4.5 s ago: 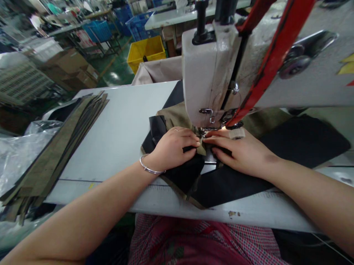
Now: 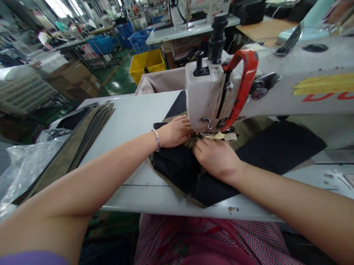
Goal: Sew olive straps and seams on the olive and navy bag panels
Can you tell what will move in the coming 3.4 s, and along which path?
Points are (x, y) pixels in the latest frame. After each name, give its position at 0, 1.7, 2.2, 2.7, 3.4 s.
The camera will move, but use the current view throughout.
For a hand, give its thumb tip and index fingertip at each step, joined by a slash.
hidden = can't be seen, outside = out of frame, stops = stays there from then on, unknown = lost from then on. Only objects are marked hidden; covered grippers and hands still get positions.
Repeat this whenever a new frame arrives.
olive and navy bag panel: (243, 151) (203, 160) (201, 159) (200, 159) (197, 163)
left hand: (190, 134)/(199, 133) (195, 158)/(185, 156) (196, 166)/(194, 170) (197, 144)/(199, 143) (198, 149)/(202, 147)

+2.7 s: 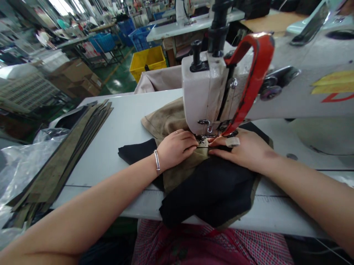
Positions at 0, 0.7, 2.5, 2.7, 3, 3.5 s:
left hand: (196, 147)/(199, 145) (198, 152)/(202, 149) (196, 153)/(204, 147) stops

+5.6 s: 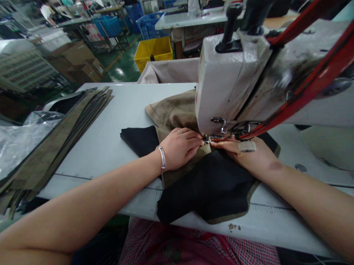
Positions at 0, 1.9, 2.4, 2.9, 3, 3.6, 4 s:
olive and navy bag panel: (201, 158) (217, 157) (214, 161) (216, 162) (216, 162) (216, 158) (215, 157)
left hand: (200, 147)/(205, 145) (196, 167)/(212, 159) (197, 166)/(210, 164) (201, 160)/(208, 160) (202, 166)/(211, 162) (204, 170)/(213, 161) (204, 165)/(213, 157)

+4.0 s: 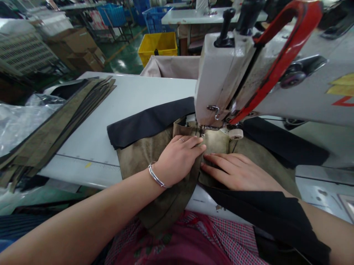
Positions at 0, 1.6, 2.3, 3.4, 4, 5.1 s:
olive and navy bag panel: (209, 147) (221, 156) (207, 167) (209, 165) (209, 167) (212, 153)
left hand: (198, 154)/(208, 148) (226, 219)/(234, 185) (170, 202)/(189, 191) (191, 168)/(180, 171) (185, 222)/(203, 192) (189, 186)/(206, 164)
right hand: (214, 177)/(203, 166) outside (240, 249)/(211, 219) (243, 248)/(212, 219) outside/(208, 233) (227, 217)/(210, 196)

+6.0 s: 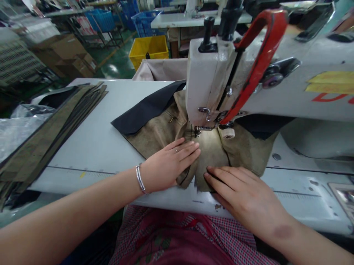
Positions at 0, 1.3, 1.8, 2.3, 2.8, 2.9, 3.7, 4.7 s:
olive and navy bag panel: (205, 144) (201, 148) (198, 142) (186, 129) (181, 118) (179, 114) (177, 112) (174, 106)
left hand: (180, 174)/(201, 153) (196, 191)/(200, 187) (192, 198)/(200, 190) (190, 179)/(196, 176) (192, 160)/(197, 157) (192, 154)/(197, 153) (193, 149)/(198, 147) (193, 141)/(197, 138)
right hand: (219, 189)/(207, 176) (214, 203)/(204, 195) (217, 207)/(202, 193) (210, 191)/(199, 178) (209, 171)/(199, 161) (209, 166)/(199, 156) (209, 160)/(201, 151) (207, 151)/(200, 139)

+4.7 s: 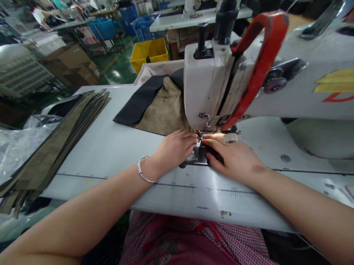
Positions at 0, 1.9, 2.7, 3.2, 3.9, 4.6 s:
olive and navy bag panel: (174, 110) (129, 193) (151, 169) stops
short olive strap: hidden hidden hidden hidden (231, 251) (201, 147)
left hand: (196, 145)/(199, 142) (162, 165)/(169, 138) unknown
right hand: (210, 154)/(203, 142) (182, 197)/(180, 198) outside outside outside (211, 162)/(205, 159)

